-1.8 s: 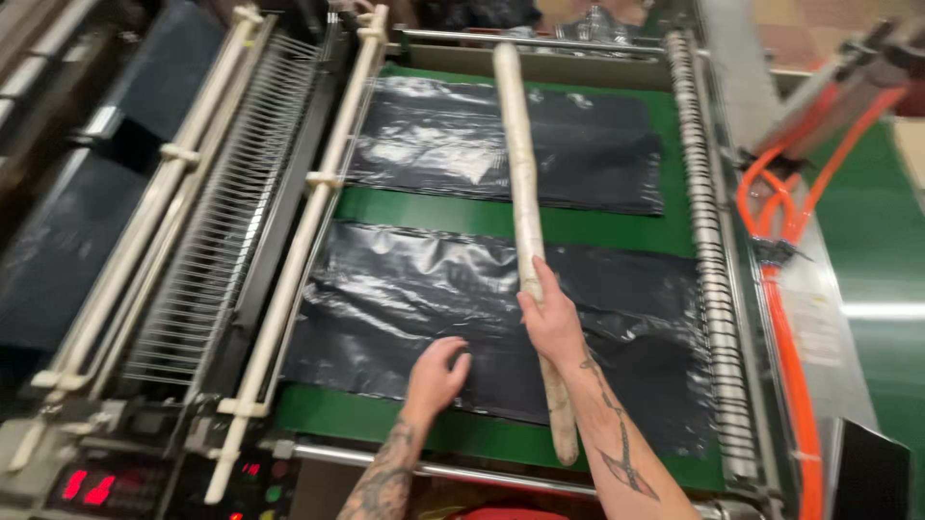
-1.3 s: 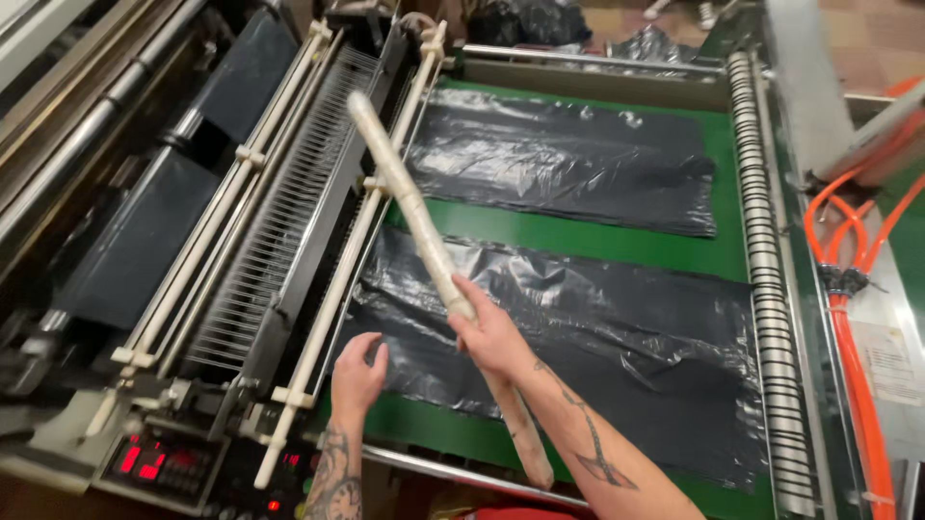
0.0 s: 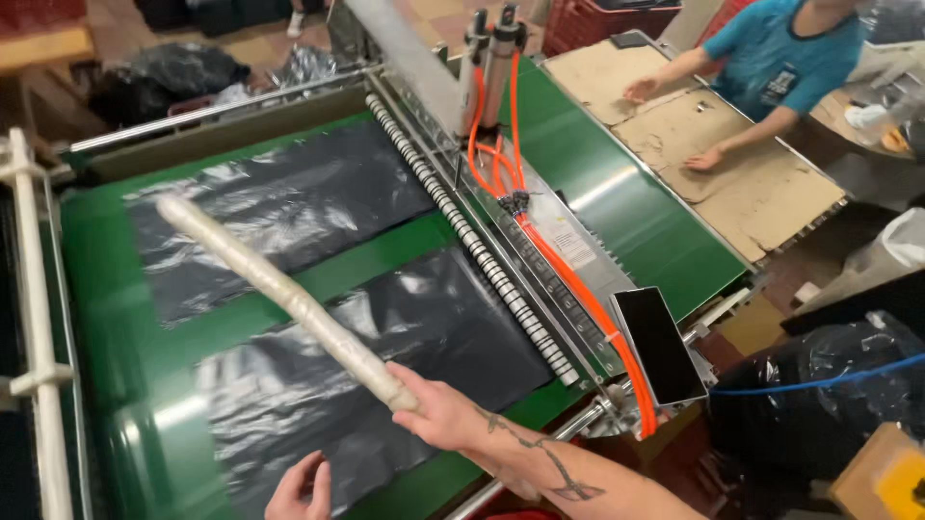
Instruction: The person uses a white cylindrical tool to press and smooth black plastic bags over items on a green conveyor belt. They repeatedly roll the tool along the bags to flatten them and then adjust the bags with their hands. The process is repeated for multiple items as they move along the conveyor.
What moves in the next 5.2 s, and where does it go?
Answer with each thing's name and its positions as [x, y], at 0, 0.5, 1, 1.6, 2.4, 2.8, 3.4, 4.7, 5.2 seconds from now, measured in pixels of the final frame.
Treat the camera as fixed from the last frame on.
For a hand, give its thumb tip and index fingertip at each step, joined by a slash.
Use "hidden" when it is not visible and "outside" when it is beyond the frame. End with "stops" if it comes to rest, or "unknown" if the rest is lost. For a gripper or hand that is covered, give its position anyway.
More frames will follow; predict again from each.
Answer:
white wrapped cylindrical stick: [344, 347] [334, 323] [194, 409] [437, 295] [358, 311] [255, 365] [241, 397] [235, 423] [327, 345]
left hand: [324, 465]/[320, 453] [285, 475]/[286, 466] unknown
right hand: [399, 417]/[389, 364] [382, 403]/[380, 351] [255, 439]/[240, 380] [428, 302]/[431, 272] [365, 345]/[372, 300] [273, 399]/[264, 345] [237, 404]/[234, 356] [247, 444]/[228, 394] [323, 354]/[319, 327]

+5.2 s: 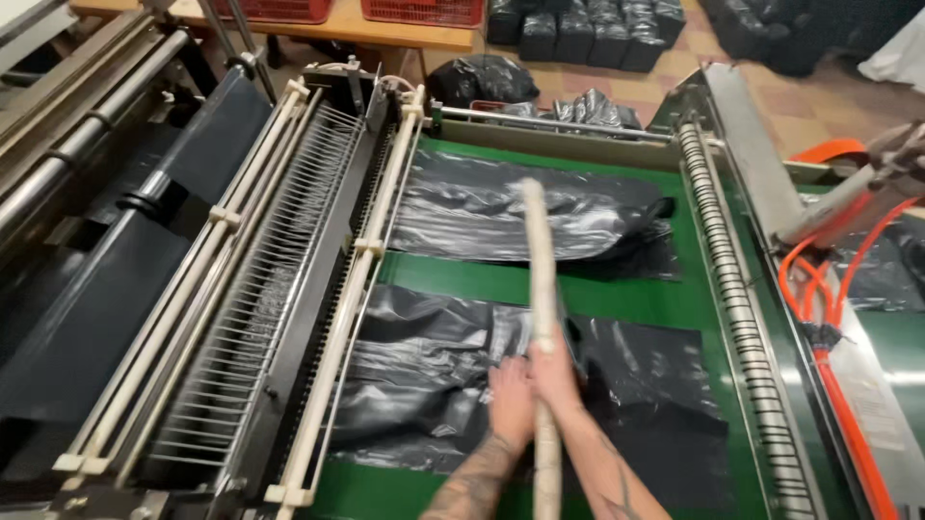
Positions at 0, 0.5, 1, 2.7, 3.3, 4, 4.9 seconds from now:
white wrapped cylindrical stick: [546, 347] [643, 350] [472, 354] [464, 369] [610, 360] [502, 321] [598, 370]
left hand: [539, 390]/[536, 375] [547, 415]/[509, 383] [388, 423]/[388, 416] [405, 423]/[397, 409] [496, 426]/[493, 407] [521, 372]/[500, 348] [611, 376]/[587, 348]
right hand: [540, 352]/[547, 329] [626, 361]/[649, 338] [478, 384]/[479, 340] [478, 407]/[473, 356] [594, 372]/[603, 359] [514, 436]/[517, 376] [628, 414]/[639, 404]

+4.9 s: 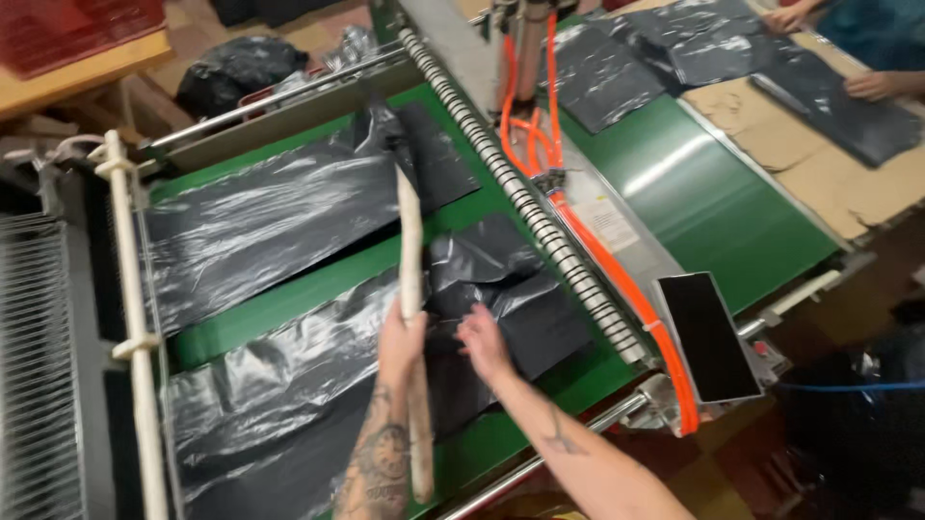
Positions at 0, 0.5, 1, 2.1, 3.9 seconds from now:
white wrapped cylindrical stick: [412, 311] [322, 308] [111, 454] [345, 319] [204, 397]
left hand: [421, 311]/[397, 296] [334, 351]/[326, 341] [159, 478]/[95, 477] [358, 326]/[330, 308] [230, 413]/[207, 402]
right hand: [462, 327]/[473, 310] [446, 374]/[450, 347] [342, 485]/[329, 467] [451, 348]/[452, 331] [764, 434]/[761, 417]

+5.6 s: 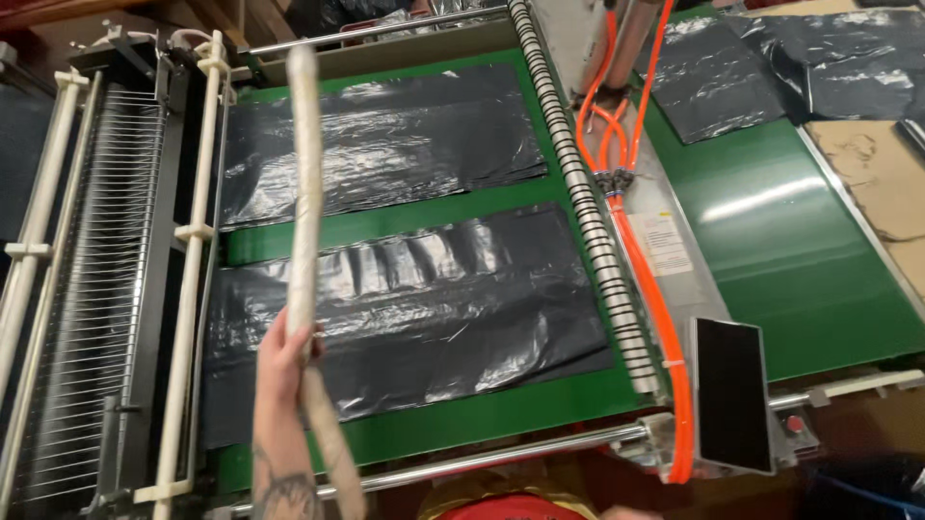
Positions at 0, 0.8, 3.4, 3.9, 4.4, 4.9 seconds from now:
white wrapped cylindrical stick: [302, 289] [251, 269] [208, 275] [253, 286] [240, 275] [242, 276]
left hand: [311, 324]/[307, 303] [253, 360]/[226, 334] [277, 416]/[249, 407] [281, 405]/[249, 385] stops
right hand: [579, 518]/[580, 519] [413, 415]/[426, 336] [441, 391]/[453, 350] [447, 384]/[456, 348] stops

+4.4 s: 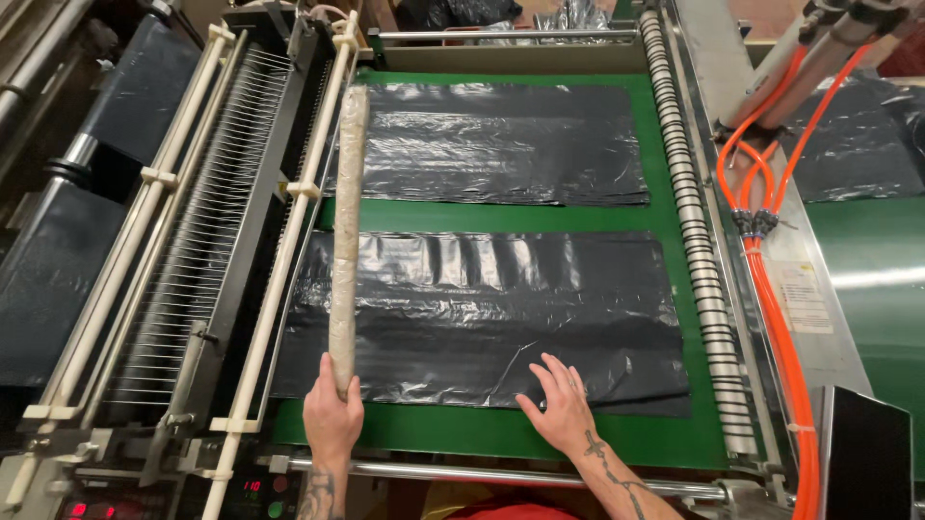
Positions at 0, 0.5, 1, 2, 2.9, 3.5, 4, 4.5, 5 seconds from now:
white wrapped cylindrical stick: [345, 248] [347, 250] [347, 249] [367, 268] [380, 270] [383, 242] [417, 252] [389, 265] [392, 274]
left hand: [355, 381]/[325, 356] [355, 382]/[328, 354] [355, 382]/[326, 355] [364, 376]/[343, 349] [367, 378]/[347, 349] [373, 351]/[351, 323] [391, 360]/[373, 328] [377, 363]/[360, 335] [376, 365]/[364, 340]
right hand: [521, 397]/[532, 367] [521, 398]/[531, 369] [522, 398]/[533, 370] [524, 394]/[533, 369] [543, 400]/[559, 373] [555, 399]/[569, 374] stops

